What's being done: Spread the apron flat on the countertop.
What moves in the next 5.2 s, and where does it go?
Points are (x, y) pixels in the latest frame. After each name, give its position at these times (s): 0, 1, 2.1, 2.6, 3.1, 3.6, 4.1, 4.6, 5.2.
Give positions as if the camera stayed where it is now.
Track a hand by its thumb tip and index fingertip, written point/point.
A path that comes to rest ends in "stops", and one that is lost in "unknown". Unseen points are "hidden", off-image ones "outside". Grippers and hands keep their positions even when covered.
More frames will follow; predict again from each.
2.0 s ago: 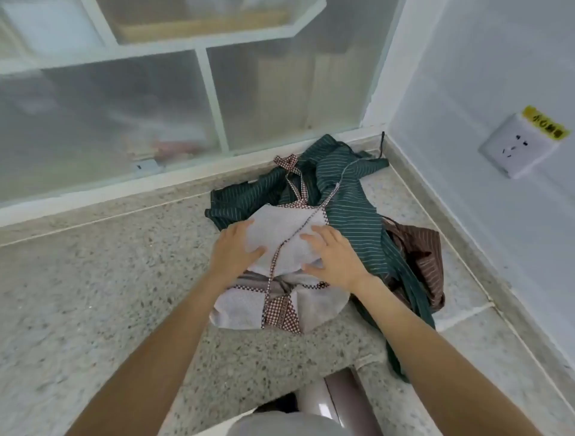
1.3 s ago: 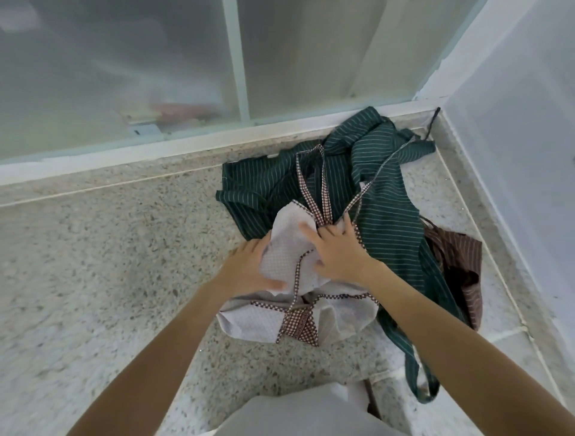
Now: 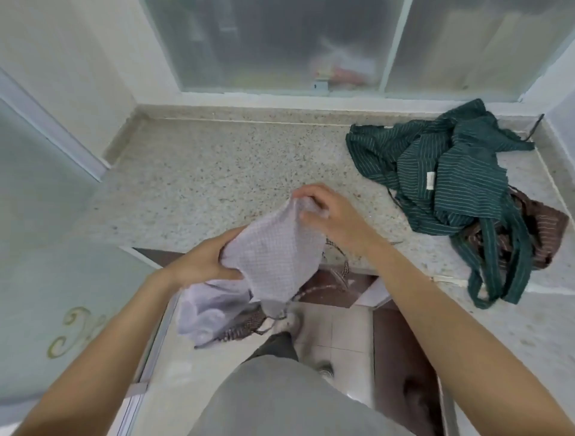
brown checked apron with pale lining: (265, 265) (225, 178) (230, 193) (218, 197) (225, 197) (231, 189) (242, 181) (233, 164) (237, 175)
left hand: (246, 277)/(258, 229) (162, 139)/(158, 141) (244, 178)/(249, 163) (201, 197)/(195, 174) (237, 149)/(243, 141) (245, 126)/(245, 124) (255, 148)/(254, 129) (269, 163)/(267, 156) (259, 233)/(260, 233)
right hand: (298, 214)/(290, 198) (269, 98)/(255, 91) (259, 203)/(272, 188) (272, 170)/(265, 153) (302, 195)/(315, 187) (327, 148)/(326, 146) (299, 145)/(312, 129) (320, 188)/(322, 177) (315, 217)/(314, 216)

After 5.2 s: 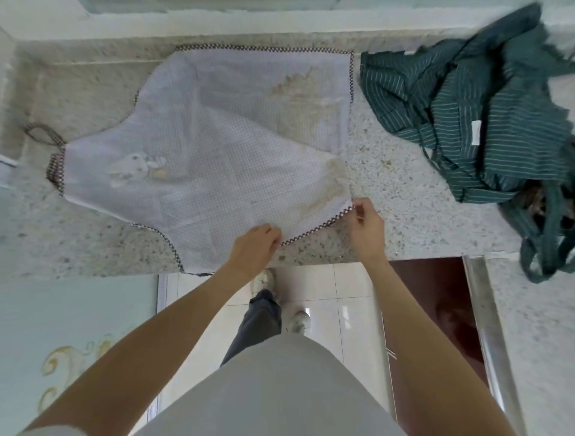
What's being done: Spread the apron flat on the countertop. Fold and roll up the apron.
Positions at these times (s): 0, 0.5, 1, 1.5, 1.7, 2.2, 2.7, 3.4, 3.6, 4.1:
brown checked apron with pale lining: (229, 162) (221, 170) (218, 182) (224, 208) (222, 206) (234, 161) (233, 129) (238, 136) (234, 130) (227, 133)
left hand: (277, 238)/(276, 237) (241, 255)/(240, 256) (199, 258)/(197, 254) (157, 297)/(164, 291) (138, 267)/(146, 257) (138, 132)/(140, 134) (169, 68)/(169, 69) (186, 82)/(186, 81) (201, 86)/(201, 79) (320, 166)/(318, 135)
right hand: (351, 210)/(347, 208) (337, 205)/(334, 202) (352, 269)/(339, 259) (392, 284)/(375, 274) (407, 244)/(403, 236) (412, 100)/(407, 99) (368, 58)/(372, 64) (354, 70)/(365, 73) (351, 72)/(365, 63) (356, 169)/(373, 172)

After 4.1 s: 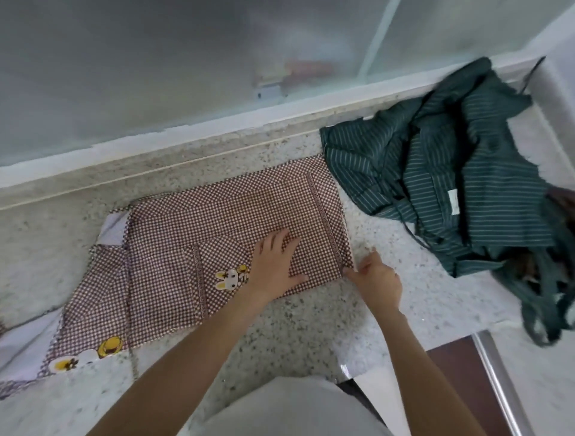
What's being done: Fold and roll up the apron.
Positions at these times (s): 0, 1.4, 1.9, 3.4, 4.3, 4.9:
brown checked apron with pale lining: (198, 261) (215, 265) (207, 267) (169, 274) (165, 265) (162, 266)
left hand: (307, 275)/(297, 235) (309, 280)/(299, 240) (205, 334)/(189, 316) (134, 245)/(107, 233) (27, 233)/(28, 225) (93, 219)/(105, 219)
right hand: (345, 267)/(363, 265) (370, 265)/(368, 261) (276, 311)/(263, 298) (127, 211)/(136, 206) (128, 210)/(135, 207) (123, 213)/(130, 208)

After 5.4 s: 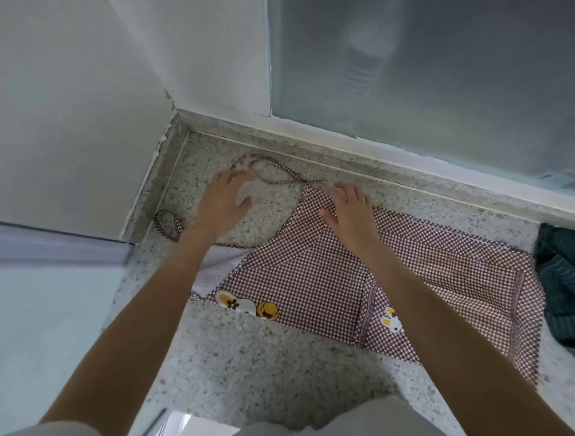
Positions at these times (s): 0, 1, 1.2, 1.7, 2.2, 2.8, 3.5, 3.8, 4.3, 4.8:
brown checked apron with pale lining: (341, 274) (345, 285) (344, 284) (336, 286) (342, 274) (351, 283) (371, 329) (391, 352) (382, 297) (382, 284)
left hand: (249, 197)/(251, 177) (169, 312)/(153, 300) (182, 326)/(174, 309) (129, 287)/(122, 272) (176, 301)/(172, 285) (326, 355)/(330, 333) (325, 369)/(321, 360) (329, 335)/(324, 324) (369, 261)/(361, 255) (368, 247)/(361, 242)
right hand: (322, 210)/(328, 193) (206, 281)/(203, 273) (190, 278)/(199, 263) (200, 255)/(205, 253) (217, 275)/(206, 248) (420, 383)/(419, 366) (498, 423)/(500, 414) (560, 402)/(559, 391) (562, 324)/(561, 321) (557, 301)/(567, 308)

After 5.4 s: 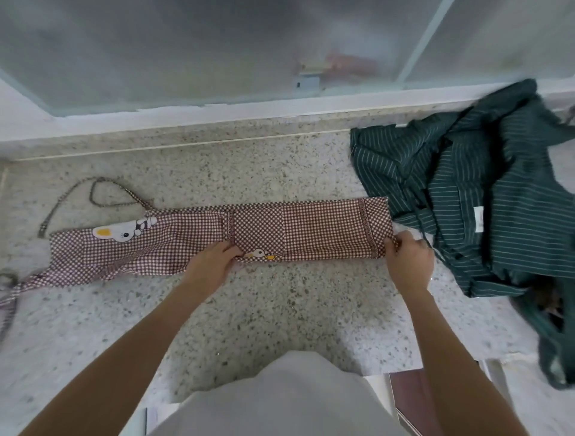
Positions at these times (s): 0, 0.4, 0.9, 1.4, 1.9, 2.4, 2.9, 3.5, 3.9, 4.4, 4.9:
brown checked apron with pale lining: (225, 234) (250, 268) (268, 271) (253, 264) (247, 268) (261, 267) (272, 271) (208, 265) (193, 262) (179, 264) (157, 265)
left hand: (233, 265)/(237, 256) (241, 296)/(245, 275) (273, 241)/(274, 232) (285, 239)/(286, 229) (309, 278)/(304, 247) (279, 300)/(279, 284) (286, 299)/(283, 279) (137, 264)/(160, 276) (169, 276)/(173, 280) (140, 257)/(142, 243) (70, 266)/(73, 255)
right hand: (389, 240)/(399, 243) (416, 277)/(427, 279) (354, 234)/(351, 224) (357, 228)/(356, 224) (396, 271)/(395, 258) (417, 286)/(440, 279) (431, 268)/(434, 273) (166, 283)/(169, 276) (170, 292)/(171, 282) (247, 281)/(271, 267) (244, 291)/(240, 275)

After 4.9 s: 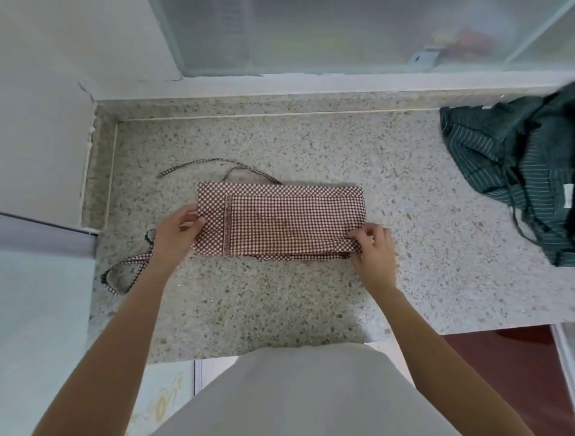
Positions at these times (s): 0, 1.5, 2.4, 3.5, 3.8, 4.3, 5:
brown checked apron with pale lining: (280, 221) (276, 230) (284, 237) (298, 273) (295, 270) (295, 271) (246, 231)
left hand: (204, 218)/(200, 208) (198, 224)/(190, 204) (265, 239)/(266, 231) (323, 334)/(310, 325) (362, 333)/(333, 305) (338, 331)/(307, 305) (242, 253)/(219, 257)
right hand: (358, 249)/(355, 234) (334, 206)/(331, 192) (345, 218)/(348, 215) (351, 271)/(351, 255) (368, 287)/(349, 281) (347, 272)/(336, 269) (229, 188)/(237, 188)

